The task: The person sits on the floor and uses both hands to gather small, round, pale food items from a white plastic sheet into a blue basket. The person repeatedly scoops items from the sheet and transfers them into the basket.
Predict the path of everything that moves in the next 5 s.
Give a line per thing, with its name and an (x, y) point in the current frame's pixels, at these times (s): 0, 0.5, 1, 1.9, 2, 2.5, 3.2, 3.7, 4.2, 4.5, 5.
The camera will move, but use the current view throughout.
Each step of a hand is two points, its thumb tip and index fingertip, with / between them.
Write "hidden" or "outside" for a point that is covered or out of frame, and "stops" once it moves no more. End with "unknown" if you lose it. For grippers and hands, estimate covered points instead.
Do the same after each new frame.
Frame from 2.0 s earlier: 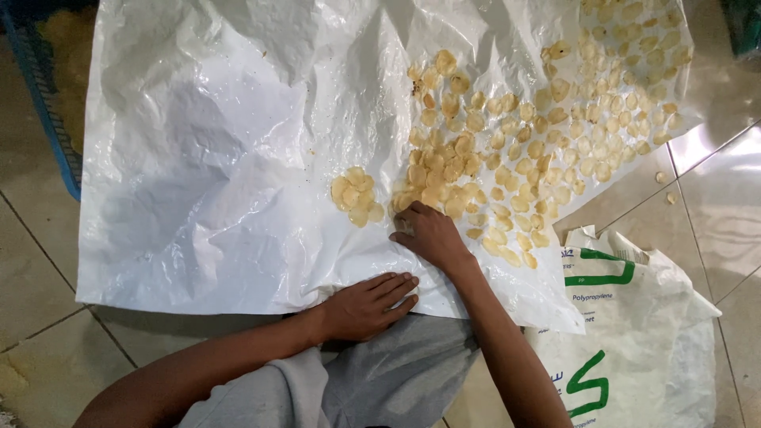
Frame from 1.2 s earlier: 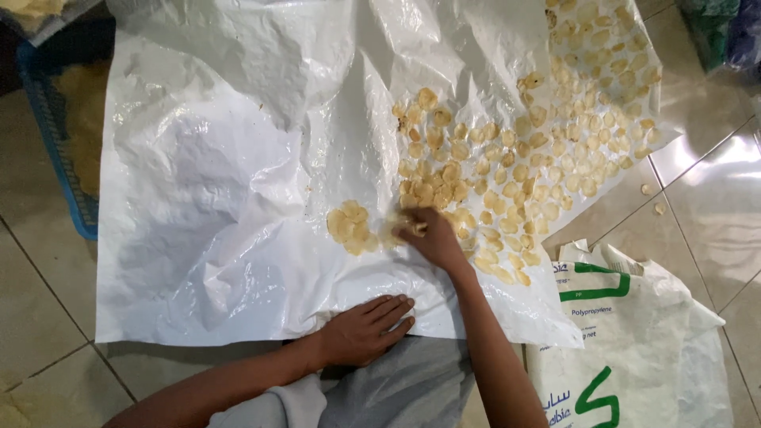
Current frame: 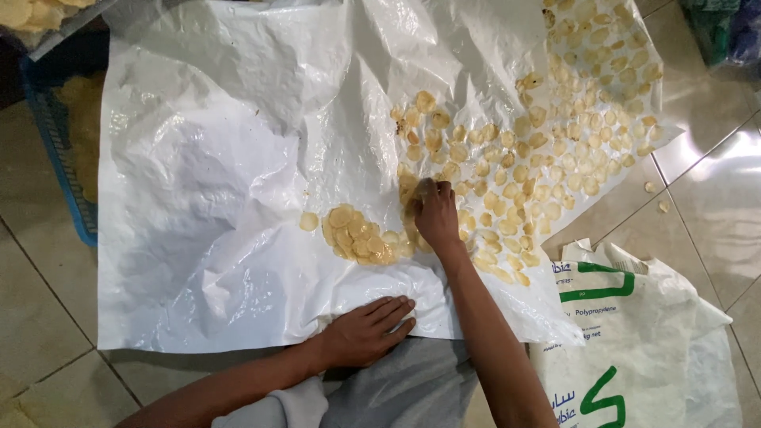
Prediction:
right hand: (419, 201)/(425, 182) (428, 192)/(427, 190) (399, 194)/(414, 181) (434, 186)/(436, 182) (434, 186)/(441, 171) (414, 176)/(411, 170) (397, 239)/(403, 224) (423, 223)/(436, 217) (423, 228)/(429, 213) (411, 242)/(428, 219) (428, 243)/(429, 239)

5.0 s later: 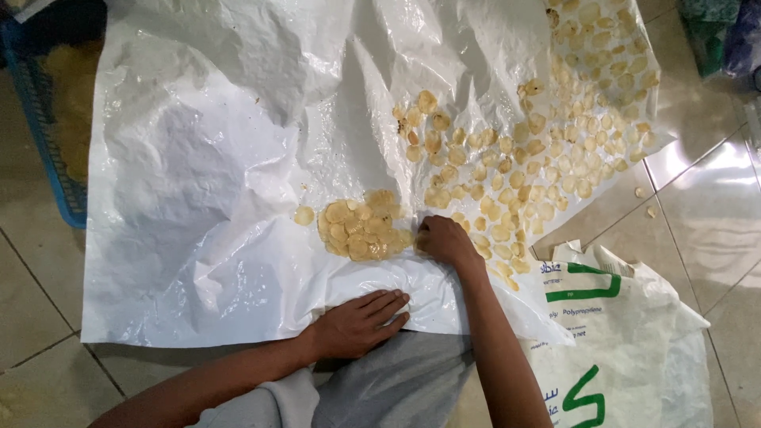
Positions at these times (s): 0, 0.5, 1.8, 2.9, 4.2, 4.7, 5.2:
white plastic sheet: (327, 165) (327, 165) (327, 165) (327, 165) (376, 170) (381, 163) (370, 160)
large handful of pale round chips: (360, 227) (360, 227) (339, 226) (338, 233) (327, 243) stops
left hand: (382, 330)/(405, 315) (385, 329)/(406, 314) (387, 326)/(398, 321) (270, 360)/(286, 315) (221, 229)/(225, 221) (241, 258)/(237, 254) (236, 243)/(227, 251)
right hand: (424, 241)/(425, 237) (401, 235)/(405, 221) (348, 250)/(364, 226) (338, 260)/(374, 227) (322, 241)/(367, 207) (300, 231)/(317, 205) (287, 269)/(308, 211)

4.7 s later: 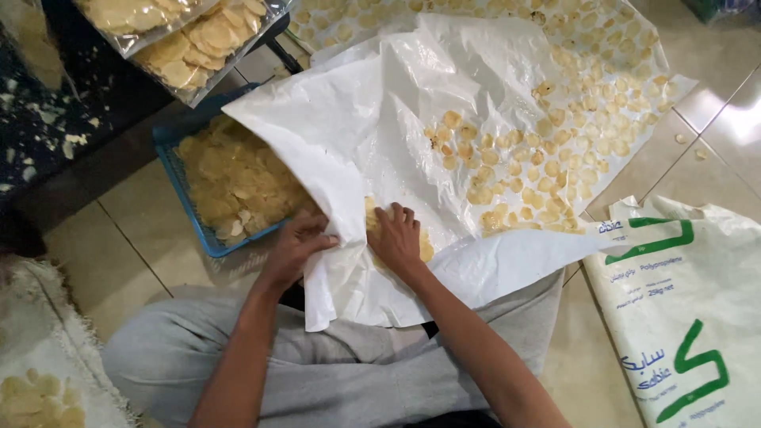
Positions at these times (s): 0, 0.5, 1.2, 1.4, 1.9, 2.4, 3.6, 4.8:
white plastic sheet: (422, 160) (412, 160) (424, 160) (429, 162) (437, 160) (442, 160) (409, 158) (407, 187)
large handful of pale round chips: (392, 232) (395, 232) (420, 239) (440, 233) (307, 222) (256, 186) hidden hidden
small handful of pale round chips: hidden hidden hidden hidden (386, 221) (386, 221) (386, 221) (368, 217)
left hand: (336, 238)/(332, 236) (330, 228)/(325, 236) (395, 261)/(394, 255) (399, 259)/(398, 253) (396, 249)/(392, 244) (395, 250)/(387, 249) (234, 162)/(232, 166) (435, 345)/(444, 308)
right hand: (368, 235)/(377, 212) (365, 266)/(371, 215) (420, 228)/(422, 216) (442, 219)/(443, 212) (307, 203)/(307, 196) (248, 215)/(237, 177) (570, 246)/(587, 270) (413, 227)/(407, 207)

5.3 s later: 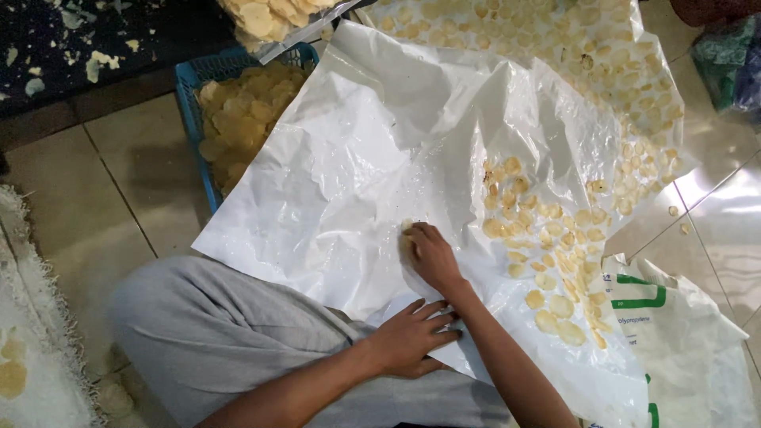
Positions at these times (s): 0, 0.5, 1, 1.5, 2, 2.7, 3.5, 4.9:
white plastic sheet: (436, 197) (436, 197) (436, 197) (436, 197) (436, 197) (448, 205) (448, 199) (452, 205)
small handful of pale round chips: (410, 240) (426, 241) (413, 242) (409, 238) (392, 247) (317, 170) hidden hidden
left hand: (441, 368)/(458, 335) (440, 366)/(460, 333) (440, 367)/(459, 333) (438, 362)/(456, 333) (415, 316)/(418, 280) (350, 212)/(343, 210) (308, 210)/(287, 197) (330, 198)/(320, 177)
right hand: (409, 243)/(406, 236) (431, 241)/(437, 228) (413, 251)/(411, 237) (414, 237)/(414, 223) (410, 246)/(405, 230) (340, 158)/(352, 139) (418, 260)/(433, 236) (431, 219)/(440, 195)

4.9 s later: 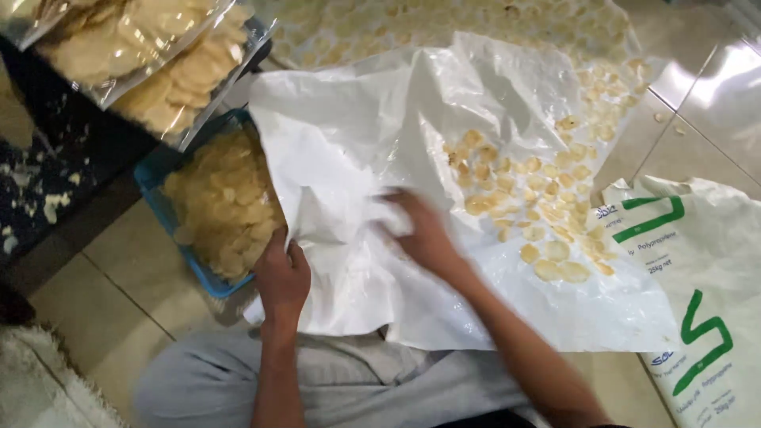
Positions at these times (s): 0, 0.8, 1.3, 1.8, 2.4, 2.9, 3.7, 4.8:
white plastic sheet: (422, 196) (372, 161) (384, 180) (377, 182) (376, 186) (371, 183) (371, 175) (371, 175)
single pale round chip: hidden hidden (504, 305) (506, 309) (485, 310) (358, 213) stops
left hand: (294, 236)/(281, 220) outside (494, 357)/(484, 344) (519, 343)/(502, 303) (493, 301)/(489, 309) (525, 373)/(526, 349) (532, 411)/(536, 363) outside/(542, 368)
right hand: (385, 221)/(387, 196) (543, 295)/(540, 297) (511, 320)/(504, 320) (518, 333)/(508, 329) (524, 328)/(534, 349) (527, 307)/(532, 295) (490, 314)/(486, 298) (465, 304)/(462, 280)

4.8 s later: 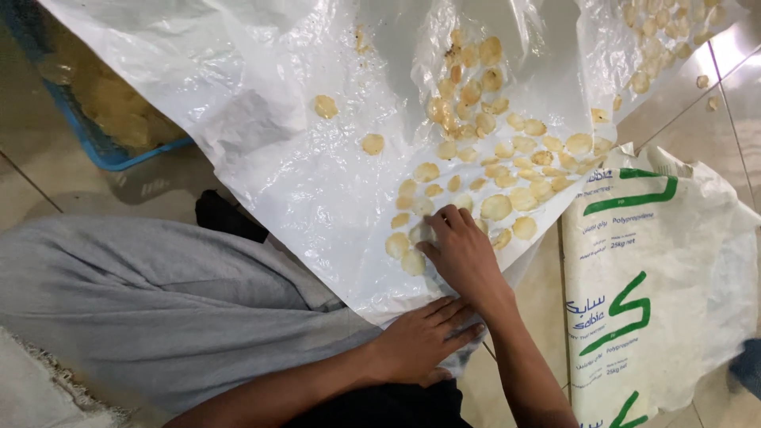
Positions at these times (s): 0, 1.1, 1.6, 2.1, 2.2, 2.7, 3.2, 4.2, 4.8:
white plastic sheet: (351, 65) (351, 65) (351, 65) (351, 65) (351, 65) (362, 41) (364, 47) (355, 46) (357, 66)
right hand: (424, 246)/(428, 219) (391, 250)/(399, 215) (406, 264)/(405, 234) (396, 241)/(399, 239) (399, 227)/(408, 206) (529, 222)/(545, 223) (528, 236)/(537, 219) (486, 242)/(484, 227) (467, 280)/(470, 252)

